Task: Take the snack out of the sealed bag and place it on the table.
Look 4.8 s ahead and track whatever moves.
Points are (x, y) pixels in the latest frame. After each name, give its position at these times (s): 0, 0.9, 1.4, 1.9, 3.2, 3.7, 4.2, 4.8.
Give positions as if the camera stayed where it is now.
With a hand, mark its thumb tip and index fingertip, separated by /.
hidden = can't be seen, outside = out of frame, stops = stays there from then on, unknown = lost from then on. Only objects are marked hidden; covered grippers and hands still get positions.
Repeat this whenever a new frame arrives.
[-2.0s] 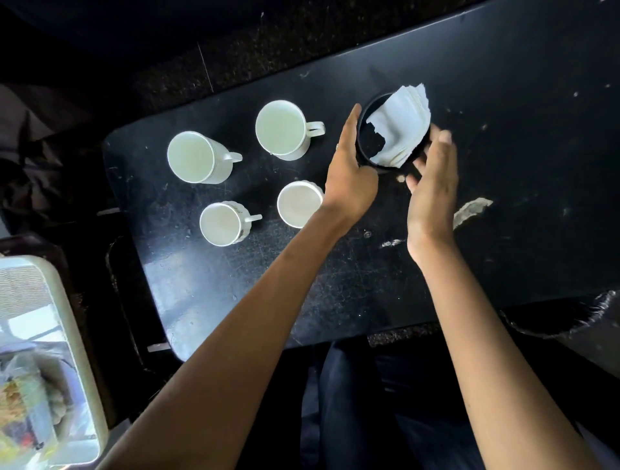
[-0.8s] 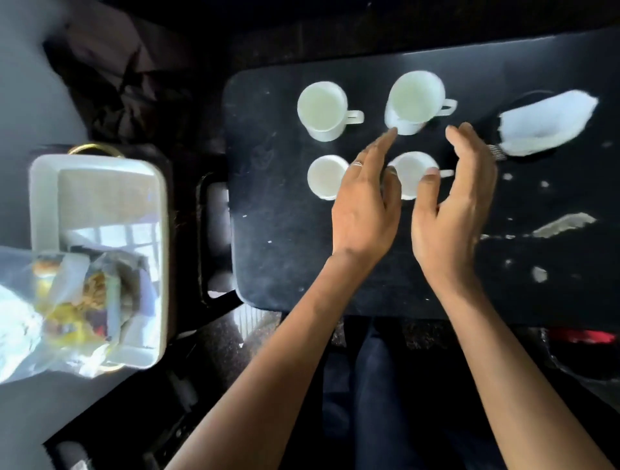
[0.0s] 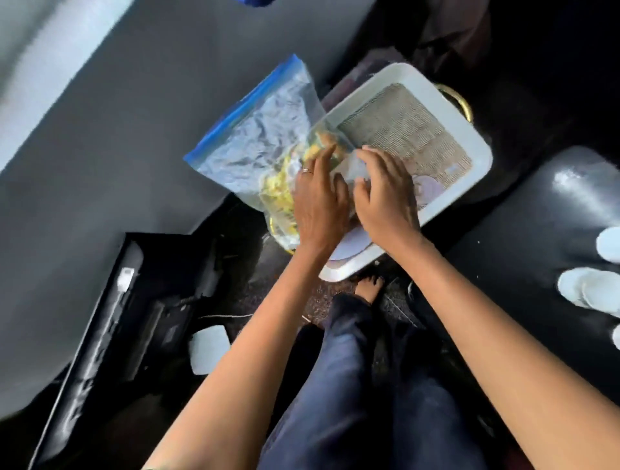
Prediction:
clear zip bag with blue seal: (271, 155) (320, 190) (332, 207) (357, 212) (342, 252) (340, 260) (340, 259) (344, 254)
yellow snack packet: (283, 186) (318, 207) (327, 221) (356, 241) (352, 272) (345, 281) (340, 283) (340, 276)
left hand: (334, 179)/(330, 148) (350, 257)/(350, 236) (358, 259)/(358, 238) (301, 205)/(300, 180) (358, 189)/(356, 192) (323, 195)/(333, 203) (296, 191)/(311, 205) (328, 180)/(326, 178)
right hand: (365, 178)/(360, 150) (298, 131)/(321, 139) (321, 182)/(320, 190) (339, 190)/(342, 190) (361, 176)/(363, 193) (344, 196)/(348, 213) (347, 202)/(357, 217) (340, 213)/(340, 231)

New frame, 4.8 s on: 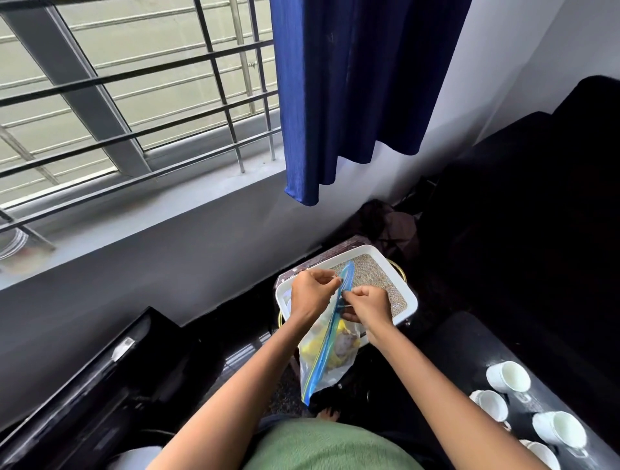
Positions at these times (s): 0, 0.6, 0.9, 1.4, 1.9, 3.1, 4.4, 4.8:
clear zip bag with blue seal: (327, 341) (333, 333) (335, 330) (336, 327) (336, 326) (337, 319) (353, 292) (358, 302)
yellow snack packet: (329, 343) (329, 341) (332, 340) (330, 337) (328, 338) (325, 348) hidden (314, 317)
left hand: (339, 278)/(337, 278) (326, 291)/(328, 301) (330, 287)/(337, 295) (350, 289)/(341, 299) (338, 301)/(338, 301) (329, 317)/(328, 323) (339, 286)/(332, 279) (374, 315)/(367, 301)
right hand: (343, 292)/(344, 297) (355, 298)/(355, 293) (353, 292)/(356, 294) (348, 301)/(350, 303) (347, 308)/(347, 303) (344, 315)/(346, 314) (374, 312)/(381, 311) (390, 319)/(398, 314)

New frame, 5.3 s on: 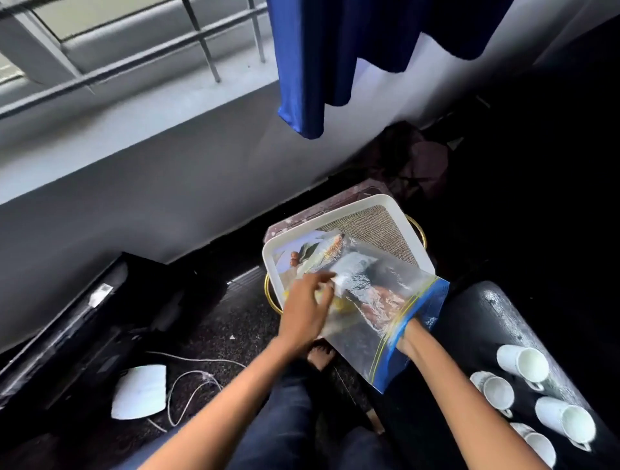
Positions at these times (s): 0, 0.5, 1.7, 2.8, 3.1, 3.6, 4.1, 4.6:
clear zip bag with blue seal: (368, 300) (361, 304) (307, 287) (321, 287) (326, 294) (328, 287) (303, 288) (292, 289)
green snack packet: (353, 271) (358, 278) (406, 254) (399, 251) stops
yellow snack packet: (315, 327) (336, 295) (291, 295) (303, 290) (317, 281) (336, 272) (359, 247) (357, 262)
maroon and orange mixture snack packet: (325, 254) (325, 261) (257, 270) (268, 278) (278, 275) (281, 272) (257, 277) (244, 282)
left hand: (334, 281)/(336, 274) (330, 271)/(322, 288) (265, 281)/(268, 288) (277, 290)/(287, 294) (291, 286)/(300, 294) (286, 282)/(299, 287) (261, 284)/(275, 295) (248, 291)/(261, 299)
right hand: (383, 293)/(371, 291) (350, 284)/(358, 280) (403, 266)/(411, 252) (370, 285)/(368, 280) (332, 310)/(330, 306) (342, 302)/(344, 292) (368, 282)/(369, 264) (391, 300)/(382, 287)

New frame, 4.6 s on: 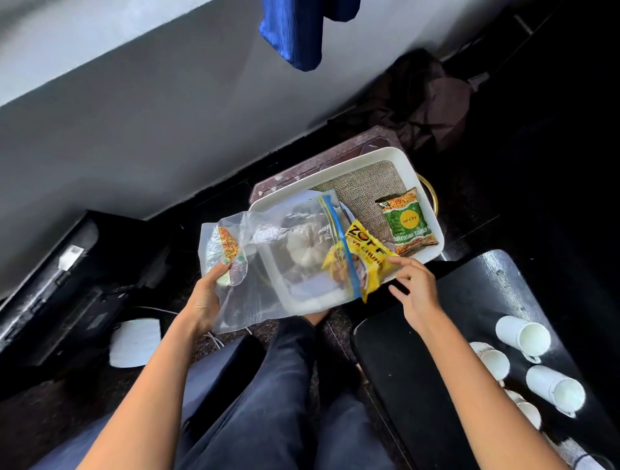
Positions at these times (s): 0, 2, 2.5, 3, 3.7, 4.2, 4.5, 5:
clear zip bag with blue seal: (281, 260) hidden hidden (309, 275) (223, 265) (242, 255) (281, 256) (317, 264)
yellow snack packet: (360, 257) (377, 247) stops
maroon and orange mixture snack packet: (226, 252) hidden (296, 265) (293, 261) (334, 261) (319, 259) stops

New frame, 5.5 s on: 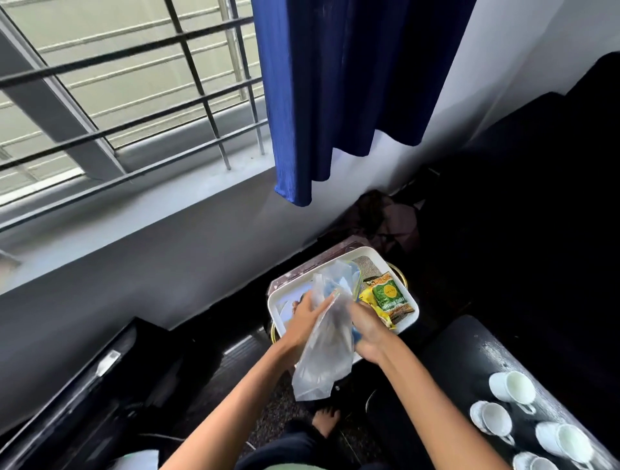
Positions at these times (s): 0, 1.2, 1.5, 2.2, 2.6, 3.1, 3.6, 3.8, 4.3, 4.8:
clear zip bag with blue seal: (327, 329) (475, 442) outside outside outside outside outside outside outside hidden
left hand: (325, 295)/(330, 299) outside outside outside outside outside outside outside outside (367, 379)/(357, 353)
right hand: (335, 305)/(327, 305) outside outside outside outside outside outside outside outside (405, 394)/(404, 375)

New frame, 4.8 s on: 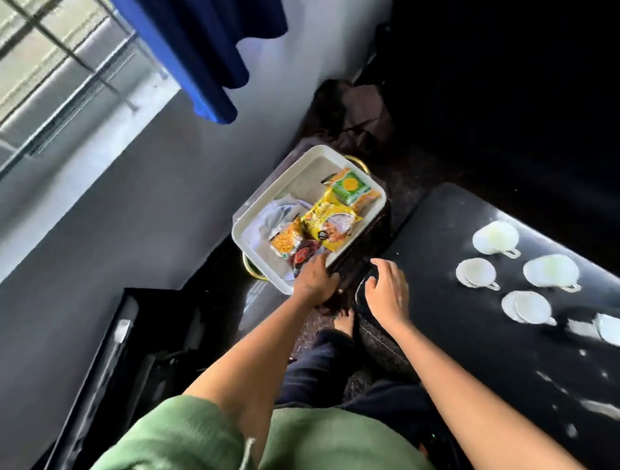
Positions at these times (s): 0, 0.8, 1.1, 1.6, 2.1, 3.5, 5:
maroon and orange mixture snack packet: (295, 246) (297, 245) (300, 242) (311, 232) (346, 219) (353, 215) (451, 331)
left hand: (337, 275)/(326, 254) (301, 264)/(288, 252) (288, 248)/(279, 250) (306, 225)/(312, 233) (342, 214)/(334, 210) (324, 201)/(327, 211) (449, 320)/(444, 321)
right hand: (375, 277)/(373, 260) (304, 251)/(306, 254) (312, 243)/(311, 245) (329, 240)/(325, 238) (353, 214)/(357, 206) (366, 219)/(381, 218) (459, 342)/(458, 333)

